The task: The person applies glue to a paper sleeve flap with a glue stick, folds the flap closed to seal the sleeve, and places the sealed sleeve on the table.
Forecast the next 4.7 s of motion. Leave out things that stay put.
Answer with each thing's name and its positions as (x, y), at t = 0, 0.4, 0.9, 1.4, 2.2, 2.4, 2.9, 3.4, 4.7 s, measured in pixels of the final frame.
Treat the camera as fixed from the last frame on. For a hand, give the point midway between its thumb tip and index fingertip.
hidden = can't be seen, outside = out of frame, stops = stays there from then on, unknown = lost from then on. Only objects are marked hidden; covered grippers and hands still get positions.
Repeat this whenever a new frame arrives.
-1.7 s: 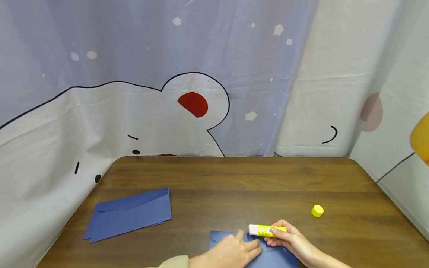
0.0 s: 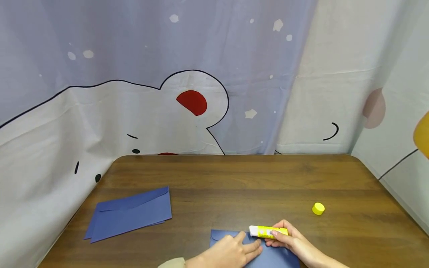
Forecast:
yellow glue stick: (269, 232) (268, 232) (269, 231) (268, 232) (269, 232) (268, 231) (269, 231) (269, 231) (276, 224)
left hand: (257, 255) (247, 257) (236, 260) (227, 259) (222, 256) (228, 251) (254, 258) (250, 256) (244, 249)
right hand: (271, 229) (270, 228) (270, 229) (270, 229) (270, 230) (270, 228) (271, 227) (271, 227) (279, 224)

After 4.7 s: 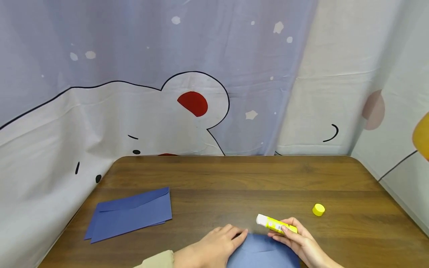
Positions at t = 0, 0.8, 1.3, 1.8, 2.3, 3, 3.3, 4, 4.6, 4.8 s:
blue paper envelope: (255, 256) (240, 255) (210, 238) (154, 212) (138, 214) (143, 215) stops
yellow glue stick: (277, 225) (286, 220) (294, 221) (300, 223) (301, 225) (287, 213) (268, 210) (259, 221) stops
left hand: (244, 250) (233, 232) (203, 210) (151, 189) (141, 192) (193, 195) (239, 205) (260, 218) stops
right hand: (280, 225) (289, 221) (297, 222) (304, 224) (305, 225) (295, 214) (276, 212) (273, 219) (275, 223) (278, 226)

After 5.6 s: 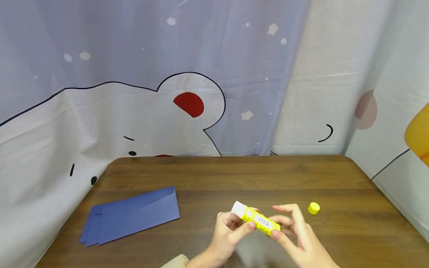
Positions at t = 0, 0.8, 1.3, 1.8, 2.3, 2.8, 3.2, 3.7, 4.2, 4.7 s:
yellow glue stick: (256, 219) (258, 224) (260, 221) (254, 224) (253, 225) (257, 229) (256, 232) (257, 236) (255, 237) (253, 242)
yellow glue stick cap: (314, 208) (314, 208) (314, 208) (314, 208) (304, 203) (275, 204) (272, 206) (273, 213) (273, 222) (270, 231)
left hand: (256, 217) (259, 223) (260, 220) (257, 218) (258, 218) (262, 224) (262, 226) (263, 230) (263, 232) (264, 237)

